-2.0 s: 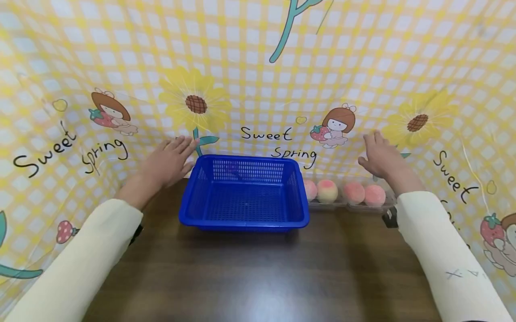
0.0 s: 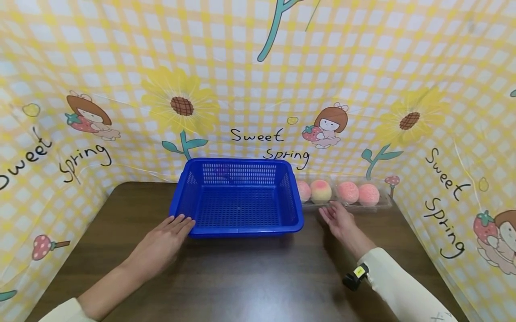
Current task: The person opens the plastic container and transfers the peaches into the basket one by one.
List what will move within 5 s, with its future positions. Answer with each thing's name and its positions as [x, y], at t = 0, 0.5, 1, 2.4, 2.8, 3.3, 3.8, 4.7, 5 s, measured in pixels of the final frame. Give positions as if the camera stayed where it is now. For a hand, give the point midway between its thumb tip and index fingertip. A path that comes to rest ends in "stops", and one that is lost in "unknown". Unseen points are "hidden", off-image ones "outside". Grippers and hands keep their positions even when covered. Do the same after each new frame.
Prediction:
clear plastic clamshell container: [315, 194] [315, 195] [317, 203] [323, 228] [324, 227] [323, 228] [324, 228] [325, 230] [330, 237]
yellow peach with pink spot: [321, 191] [321, 193] [323, 201] [331, 225] [332, 225] [331, 226] [331, 226] [333, 228] [338, 234]
mottled pink peach: [302, 191] [302, 193] [304, 201] [309, 226] [309, 227] [309, 226] [309, 227] [310, 229] [315, 234]
left hand: [179, 230] [179, 230] [179, 230] [187, 228] [220, 237] [263, 250] [278, 235] [291, 236] [295, 243]
right hand: [321, 201] [319, 205] [322, 213] [338, 240] [345, 230] [341, 222] [340, 221] [341, 226] [346, 232]

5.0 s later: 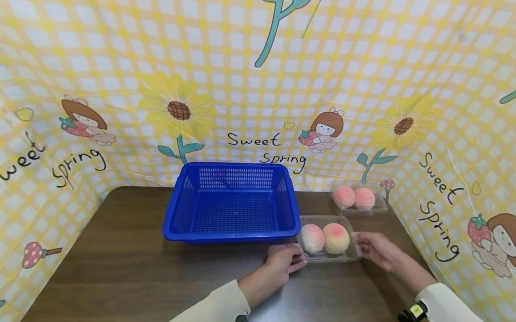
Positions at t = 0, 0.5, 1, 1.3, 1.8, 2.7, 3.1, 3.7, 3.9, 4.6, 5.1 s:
clear plastic clamshell container: [327, 241] [330, 259] [300, 271] [280, 271] [257, 269] [255, 268] stops
yellow peach with pink spot: [335, 238] [340, 257] [313, 270] [294, 269] [271, 264] stops
mottled pink peach: [312, 238] [313, 256] [284, 268] [264, 268] [241, 266] stops
left hand: [293, 248] [291, 266] [257, 280] [235, 279] unknown
right hand: [343, 236] [350, 255] [325, 269] [305, 269] [282, 265] [281, 268] [284, 275] [282, 279] stops

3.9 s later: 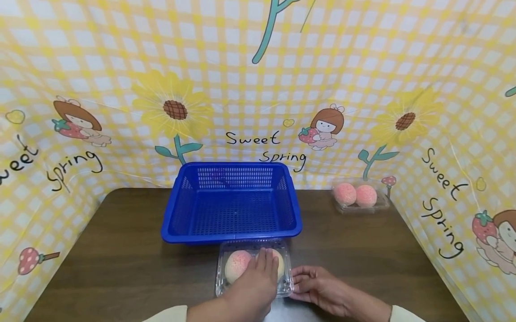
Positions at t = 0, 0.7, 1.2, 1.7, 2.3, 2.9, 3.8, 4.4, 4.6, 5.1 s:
clear plastic clamshell container: [255, 268] [254, 268] [254, 269] [254, 269] [255, 269] [257, 280] [253, 284] stops
yellow peach with pink spot: [272, 263] [270, 262] [269, 262] [269, 262] [271, 263] [269, 268] [258, 269] [255, 263] stops
mottled pink peach: [239, 266] [238, 266] [237, 267] [237, 267] [236, 262] hidden hidden hidden hidden [245, 291]
left hand: [265, 276] [267, 268] [269, 271] [267, 268] [261, 272] [247, 291] [251, 300] [259, 294] stops
right hand: [283, 280] [282, 278] [281, 278] [280, 280] [282, 279] [287, 273] [284, 272] [276, 293] [276, 295] [276, 302]

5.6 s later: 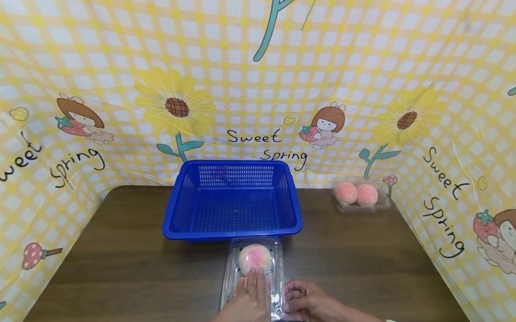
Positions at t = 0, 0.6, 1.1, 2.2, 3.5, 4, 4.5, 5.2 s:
mottled pink peach: [245, 288] [244, 288] [244, 288] [261, 303] [261, 303] [261, 303] [261, 299] [262, 298]
left hand: [259, 289] [257, 284] [259, 292] [236, 292] unknown
right hand: [276, 300] [273, 297] [273, 300] [284, 310] unknown

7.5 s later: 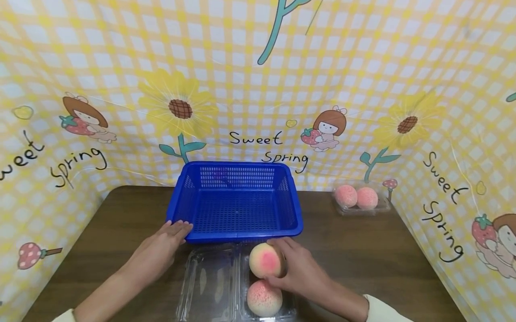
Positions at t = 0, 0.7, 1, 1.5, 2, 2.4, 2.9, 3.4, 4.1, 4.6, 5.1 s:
yellow peach with pink spot: [265, 260] [272, 263] [276, 254] [271, 232] [258, 209] [247, 193] [235, 178] [222, 171] [208, 175] [206, 183] [205, 189]
right hand: [258, 257] [264, 260] [268, 249] [263, 226] [249, 205] [239, 190] [226, 175] [214, 169] [199, 173] [196, 181] [195, 187]

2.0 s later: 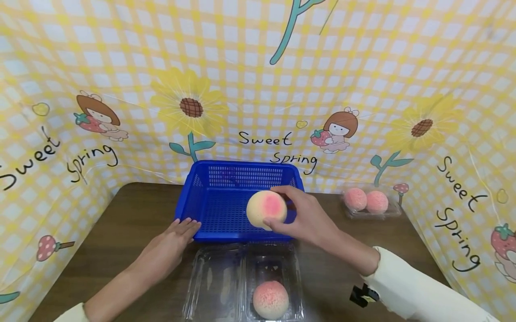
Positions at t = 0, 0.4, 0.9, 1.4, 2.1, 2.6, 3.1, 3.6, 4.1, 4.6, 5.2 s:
yellow peach with pink spot: [267, 210] [256, 194] [244, 178] [231, 171] [217, 175] [214, 182] [213, 188] stops
right hand: [259, 206] [248, 191] [235, 175] [223, 169] [208, 172] [204, 180] [203, 186] [203, 185] [207, 176] [233, 201] [254, 266]

